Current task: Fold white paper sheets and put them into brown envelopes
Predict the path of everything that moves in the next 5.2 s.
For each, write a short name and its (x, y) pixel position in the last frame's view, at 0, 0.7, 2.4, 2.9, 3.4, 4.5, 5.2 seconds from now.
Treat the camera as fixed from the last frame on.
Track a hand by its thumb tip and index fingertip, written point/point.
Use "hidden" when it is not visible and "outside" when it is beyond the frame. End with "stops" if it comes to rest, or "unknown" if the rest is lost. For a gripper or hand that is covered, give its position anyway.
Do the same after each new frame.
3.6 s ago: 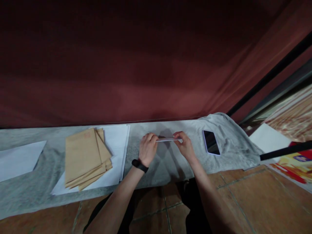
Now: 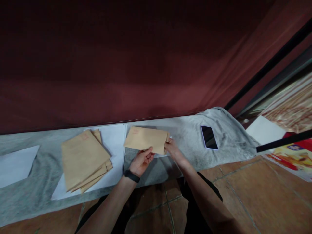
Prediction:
folded white paper: (161, 155) (161, 155) (161, 155) (161, 155) (161, 155) (177, 128) (171, 141)
brown envelope: (146, 140) (152, 147) (160, 160) (154, 160) (150, 153) (136, 147) (139, 146)
left hand: (153, 150)/(151, 149) (157, 160)/(156, 137) (167, 175)/(171, 152) (159, 171)/(166, 151) (153, 159)/(161, 143) (145, 152)/(143, 133) (147, 153)/(145, 132)
right hand: (159, 142)/(158, 141) (165, 146)/(163, 146) unknown

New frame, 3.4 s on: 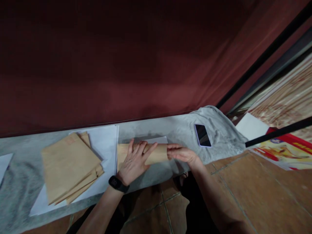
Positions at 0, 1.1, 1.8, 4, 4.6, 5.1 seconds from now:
folded white paper: (156, 140) (169, 127) (164, 141) hidden hidden hidden
brown envelope: (144, 154) (129, 149) (133, 148) (144, 144) (150, 133) (153, 143)
left hand: (148, 160)/(155, 144) (138, 154)/(136, 133) (140, 155)/(138, 133) (149, 153)/(147, 133) (156, 147)/(153, 145) (149, 156)/(148, 152)
right hand: (168, 145)/(164, 145) (177, 133)/(177, 131) (171, 142)/(172, 145) unknown

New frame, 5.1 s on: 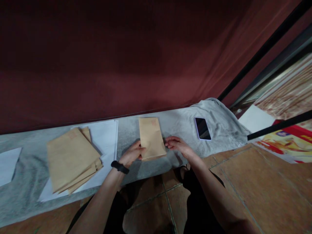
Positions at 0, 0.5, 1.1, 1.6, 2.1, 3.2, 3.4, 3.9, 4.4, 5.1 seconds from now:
left hand: (148, 149)/(147, 145) (146, 145)/(144, 143) (157, 129)/(157, 122) (157, 140)/(158, 132) (157, 160)/(158, 150) (152, 158)/(158, 152) (152, 159)/(157, 153) (151, 157)/(157, 154) (152, 154)/(155, 154) (147, 157)/(154, 149)
right hand: (169, 142)/(165, 141) (156, 147)/(154, 138) (156, 147)/(154, 138) (162, 140)/(156, 141) (157, 146)/(152, 142) (154, 149)/(152, 139) (156, 152)/(151, 146) (143, 132)/(141, 125) (160, 145)/(156, 144) (158, 162)/(157, 151)

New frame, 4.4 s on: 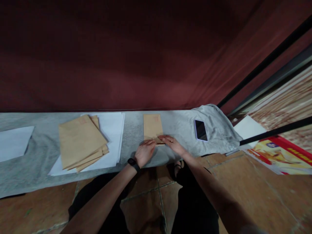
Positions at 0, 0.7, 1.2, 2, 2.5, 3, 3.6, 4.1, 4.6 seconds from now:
left hand: (154, 147)/(157, 147) (149, 149)/(156, 143) (156, 156)/(158, 146) (157, 159)/(157, 146) (157, 158)/(155, 146) (157, 158)/(155, 146) (157, 158)/(154, 146) (157, 158)/(155, 146) (154, 159)/(156, 146)
right hand: (163, 139)/(158, 138) (158, 154)/(158, 144) (159, 155)/(158, 145) (159, 154)/(158, 145) (162, 154)/(162, 144) (161, 153)/(161, 144) (154, 134)/(154, 126) (153, 131)/(155, 123) (154, 157)/(155, 147)

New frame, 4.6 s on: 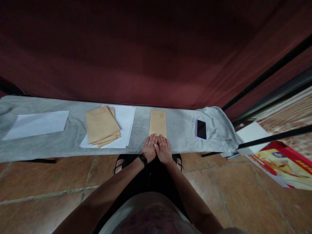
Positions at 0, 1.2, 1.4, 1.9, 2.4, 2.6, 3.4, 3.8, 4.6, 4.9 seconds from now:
right hand: (156, 145)/(158, 138) (157, 145)/(162, 137) (159, 140)/(162, 134) (156, 137)/(150, 139) (161, 145)/(161, 137) (160, 145)/(161, 137) (170, 141)/(166, 139) (164, 142)/(160, 138) (157, 125)/(159, 119) (160, 135)/(160, 128)

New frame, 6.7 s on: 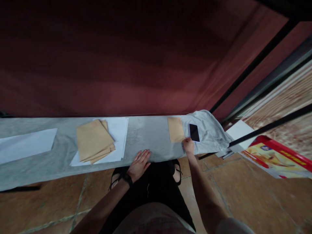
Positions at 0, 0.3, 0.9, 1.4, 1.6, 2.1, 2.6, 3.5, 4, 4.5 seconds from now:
flat white paper sheet: (119, 136) (119, 136) (119, 136) (117, 136) (117, 136) (121, 137) (125, 139) (149, 136) stops
left hand: (149, 163)/(151, 154) (117, 146)/(109, 141) (124, 155)/(120, 149) (121, 158)/(119, 152) (118, 159)/(119, 155) (118, 154)/(121, 151) (114, 153)/(116, 150) (152, 150)/(152, 141) (152, 148)/(152, 139) (145, 137)/(143, 130)

